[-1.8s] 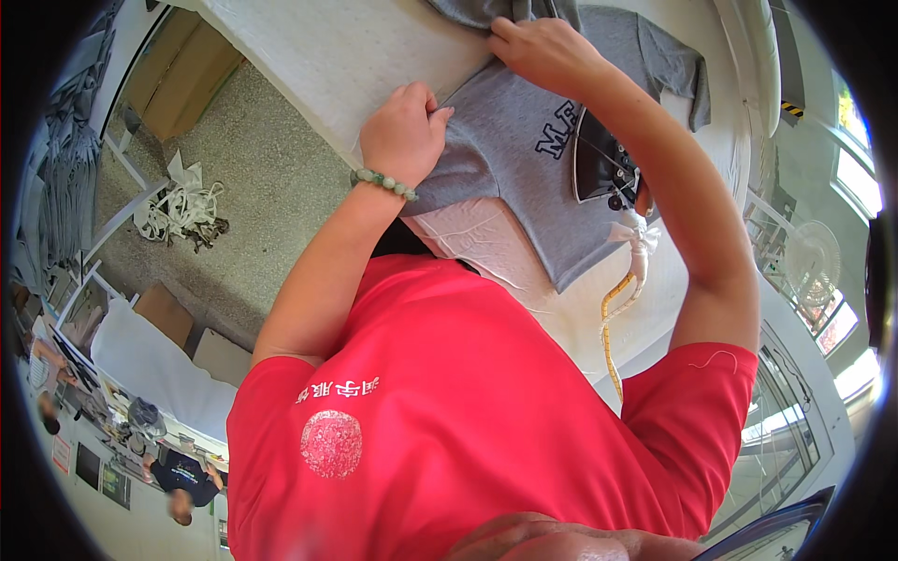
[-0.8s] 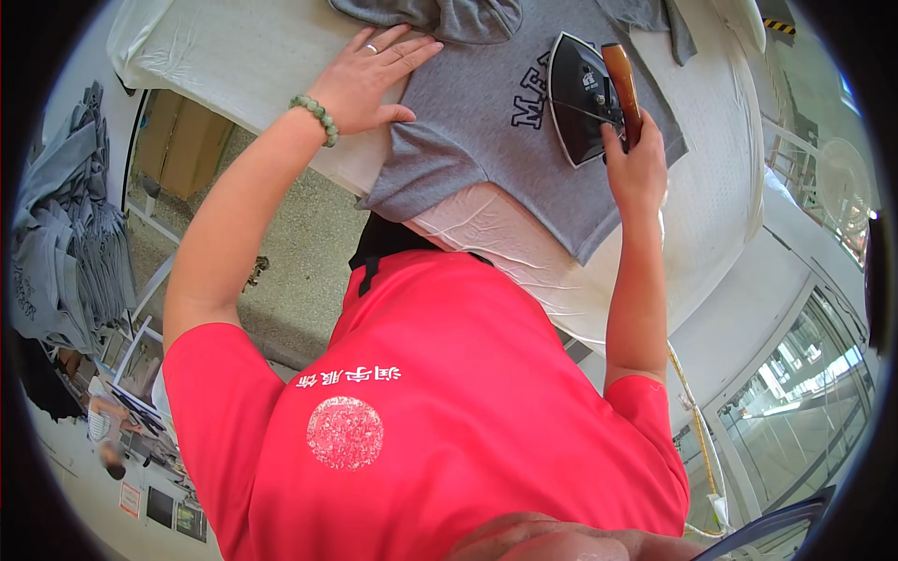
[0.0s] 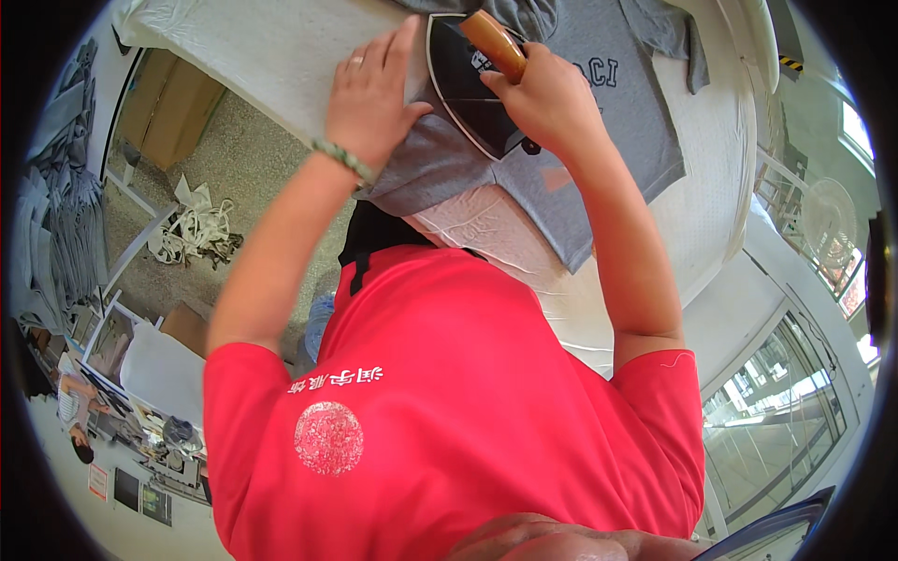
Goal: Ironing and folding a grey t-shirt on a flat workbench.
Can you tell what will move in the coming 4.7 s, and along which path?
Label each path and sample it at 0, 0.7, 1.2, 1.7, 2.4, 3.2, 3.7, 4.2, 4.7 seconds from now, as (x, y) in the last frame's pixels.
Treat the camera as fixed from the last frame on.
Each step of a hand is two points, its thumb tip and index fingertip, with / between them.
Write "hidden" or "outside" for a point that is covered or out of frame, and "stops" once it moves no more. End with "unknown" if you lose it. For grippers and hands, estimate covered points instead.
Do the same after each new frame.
black steam iron with wooden handle: (477, 81) (474, 127) (570, 187) (567, 188) (497, 140) (632, 281) (624, 277) (628, 285) (628, 285)
grey MERCI hooded shirt: (596, 105) (580, 123) (538, 120) (530, 123) (542, 193) (562, 165) (662, 343) (580, 216) (590, 211)
left hand: (431, 86)/(430, 26) (379, 204)/(370, 209) (441, 108)/(406, 96) (444, 105)/(413, 104) (362, 189)/(351, 194) (533, 235)/(544, 227) (630, 491)/(626, 467) (613, 418)/(605, 419) (563, 248)/(574, 243)
right hand: (497, 74)/(516, 65) (491, 124)/(496, 103) (583, 191)/(603, 172) (581, 187)/(597, 173) (514, 136)/(526, 135) (575, 264)/(592, 250) (642, 286)/(654, 282) (563, 251)/(571, 248) (563, 249)/(565, 250)

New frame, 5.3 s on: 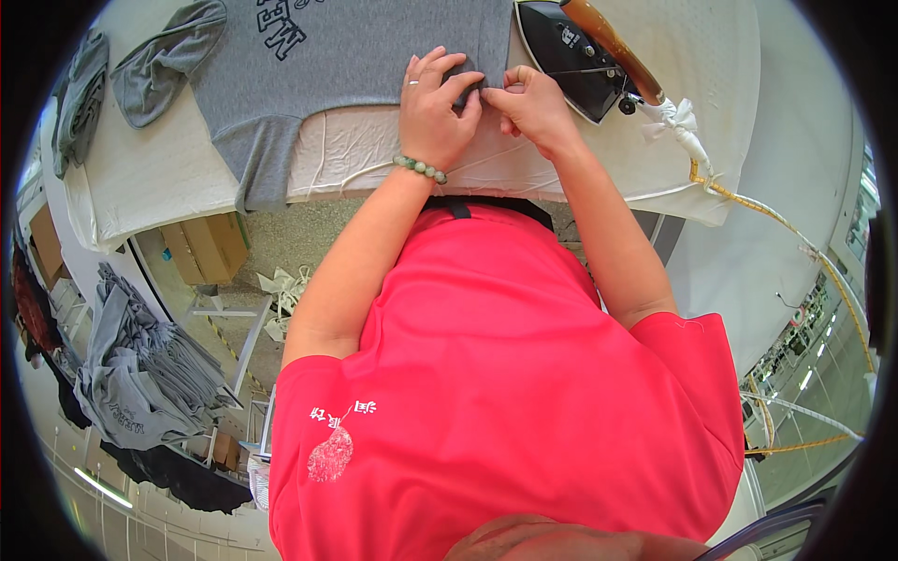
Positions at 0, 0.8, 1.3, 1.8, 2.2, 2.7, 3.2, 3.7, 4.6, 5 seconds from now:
black steam iron with wooden handle: (582, 59) (582, 35) (460, 62) (501, 110) (368, 111) (493, 99) outside outside outside outside
grey MERCI hooded shirt: (351, 45) (344, 50) (338, 46) (338, 46) (338, 46) (343, 28) (357, 42) (357, 42) outside outside
left hand: (475, 91)/(477, 78) (485, 136)/(494, 103) (440, 130)/(441, 102) (357, 122)/(361, 103) (272, 122)/(279, 98) outside outside outside outside outside
right hand: (484, 92)/(495, 88) (593, 31)/(604, 39) (471, 54)/(487, 32) (508, 115)/(522, 80) (383, 132)/(392, 106) (502, 117)/(525, 80) outside outside outside outside

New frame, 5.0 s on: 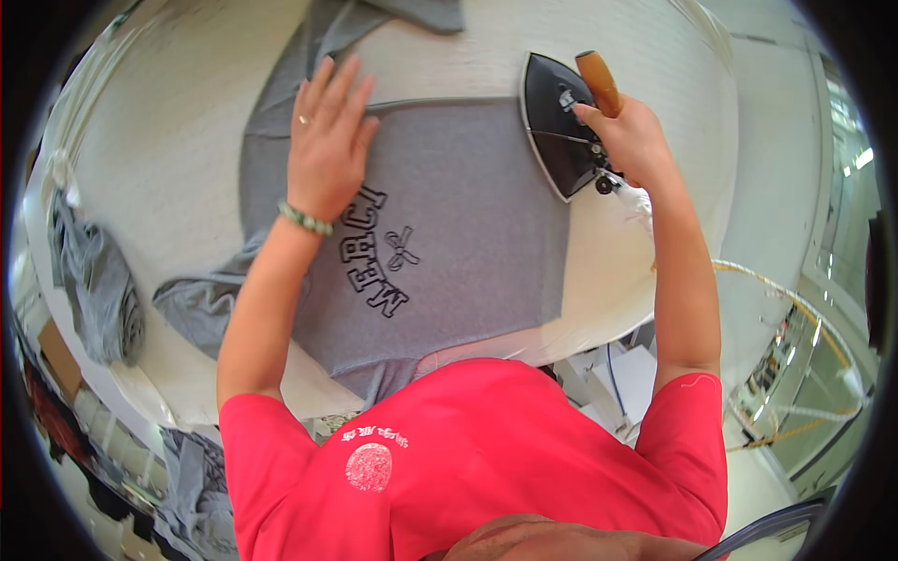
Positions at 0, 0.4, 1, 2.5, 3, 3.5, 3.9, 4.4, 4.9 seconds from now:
black steam iron with wooden handle: (565, 123) (563, 281) (548, 296) (468, 162) (486, 176) (585, 296) (649, 323) (647, 340) (631, 376)
grey MERCI hooded shirt: (414, 231) (415, 241) (425, 235) (392, 239) (403, 232) stops
left hand: (379, 118)/(382, 80) (538, 186)/(550, 139) (536, 193)/(539, 139) (257, 136)/(240, 143) (232, 255)/(207, 242) (416, 441)/(447, 417) outside outside (466, 548)/(483, 542)
right hand: (577, 105)/(596, 116) (579, 295)/(597, 271) (573, 327)/(594, 291) (486, 154)/(503, 129) (507, 133)/(533, 137) (592, 273)/(601, 250) (640, 252)/(646, 240) (638, 246)/(644, 238) (638, 238)/(646, 228)

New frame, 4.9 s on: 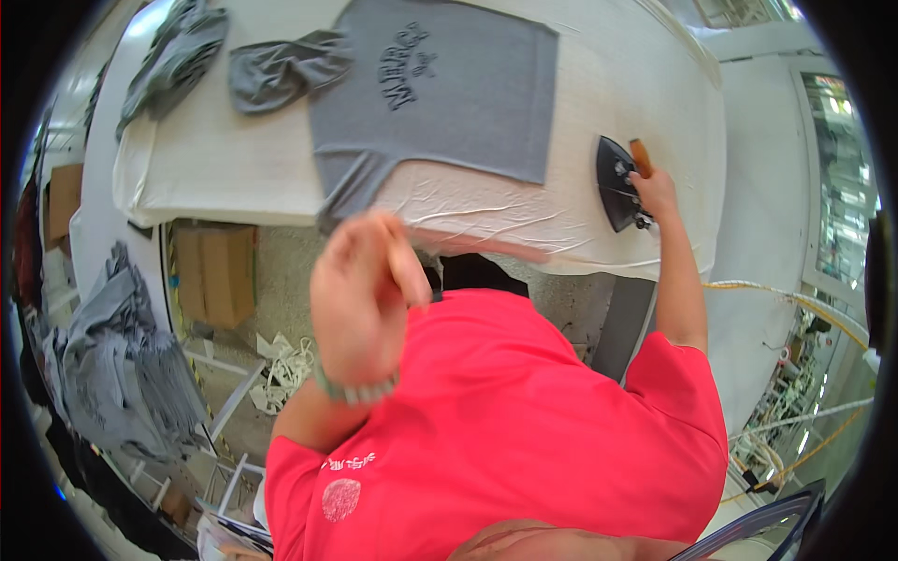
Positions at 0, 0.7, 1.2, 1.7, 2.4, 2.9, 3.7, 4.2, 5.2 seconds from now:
grey MERCI hooded shirt: (428, 91) (439, 85) (447, 78) (154, 233) (102, 460) (86, 459) (111, 383) (121, 357) (102, 386)
left hand: (350, 252)/(389, 234) (333, 152)/(327, 162) (343, 135)/(350, 154) (123, 346)/(129, 351) (123, 504)/(122, 517) (102, 471)/(98, 460) (66, 367)/(59, 364) (66, 355)/(58, 350) (104, 322)/(97, 328)
right hand: (631, 173)/(639, 173) (416, 7)/outside (361, 0)/outside (104, 94)/(117, 87) unknown

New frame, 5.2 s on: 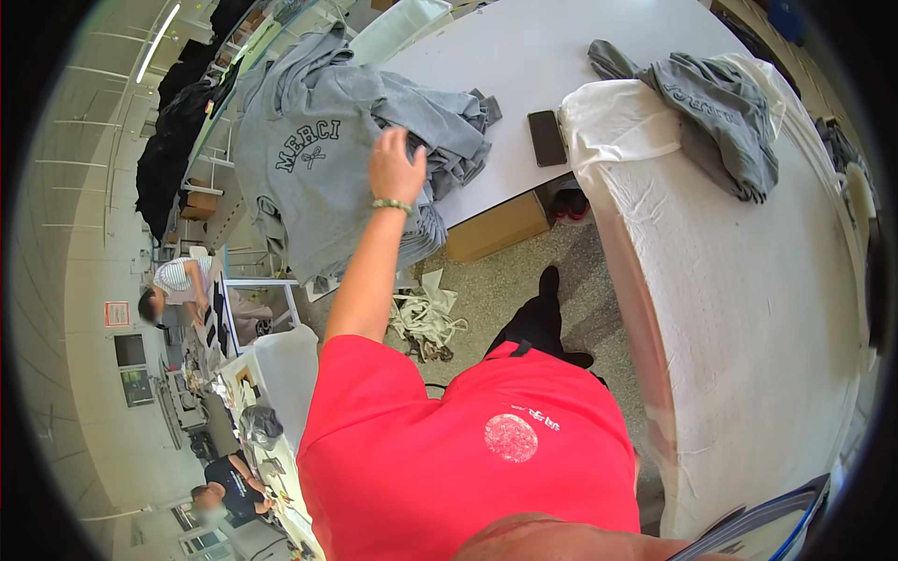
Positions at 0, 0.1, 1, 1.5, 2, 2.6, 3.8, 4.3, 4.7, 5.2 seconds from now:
grey MERCI hooded shirt: (330, 161) (324, 151) (339, 110) stops
grey MERCI hooded shirt: (716, 119) (716, 119) (716, 119) (790, 144) (811, 349) (744, 352) (753, 428) (758, 484) outside hidden
left hand: (424, 144)/(404, 130) (407, 105)/(378, 89) (691, 134)/(701, 108) unknown
right hand: (616, 448)/(617, 447) (620, 446)/(621, 444) (602, 419)/(602, 423) (585, 457)/(583, 455) (788, 422)/(811, 422) (728, 437)/(738, 436) (715, 512)/(725, 509) (722, 556)/(727, 560) unknown

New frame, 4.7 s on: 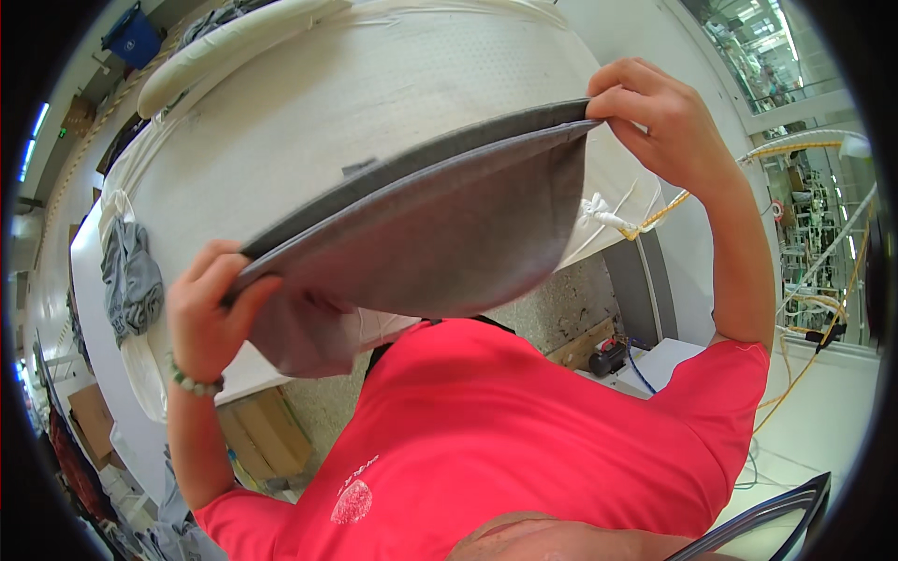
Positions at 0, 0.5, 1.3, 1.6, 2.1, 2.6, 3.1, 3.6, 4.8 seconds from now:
grey MERCI hooded shirt: (414, 231) (396, 242) (188, 242) (241, 260) (276, 254) (292, 272) (294, 263) (301, 254) (304, 272)
left hand: (272, 296)/(264, 282) (267, 353)/(245, 339) (194, 286)/(184, 277) (232, 268)/(225, 261) (309, 303)/(308, 293) (371, 243)/(373, 232) (389, 230)/(387, 205) (380, 253)/(378, 240) (381, 312)/(360, 281)
right hand: (606, 124)/(603, 113) (627, 108)/(634, 94) (352, 92)/(357, 81) (398, 150)/(397, 144) (422, 152)/(415, 149) (395, 165)/(396, 152) (401, 175)/(415, 171) (412, 190)/(410, 182) (422, 239)/(413, 209)

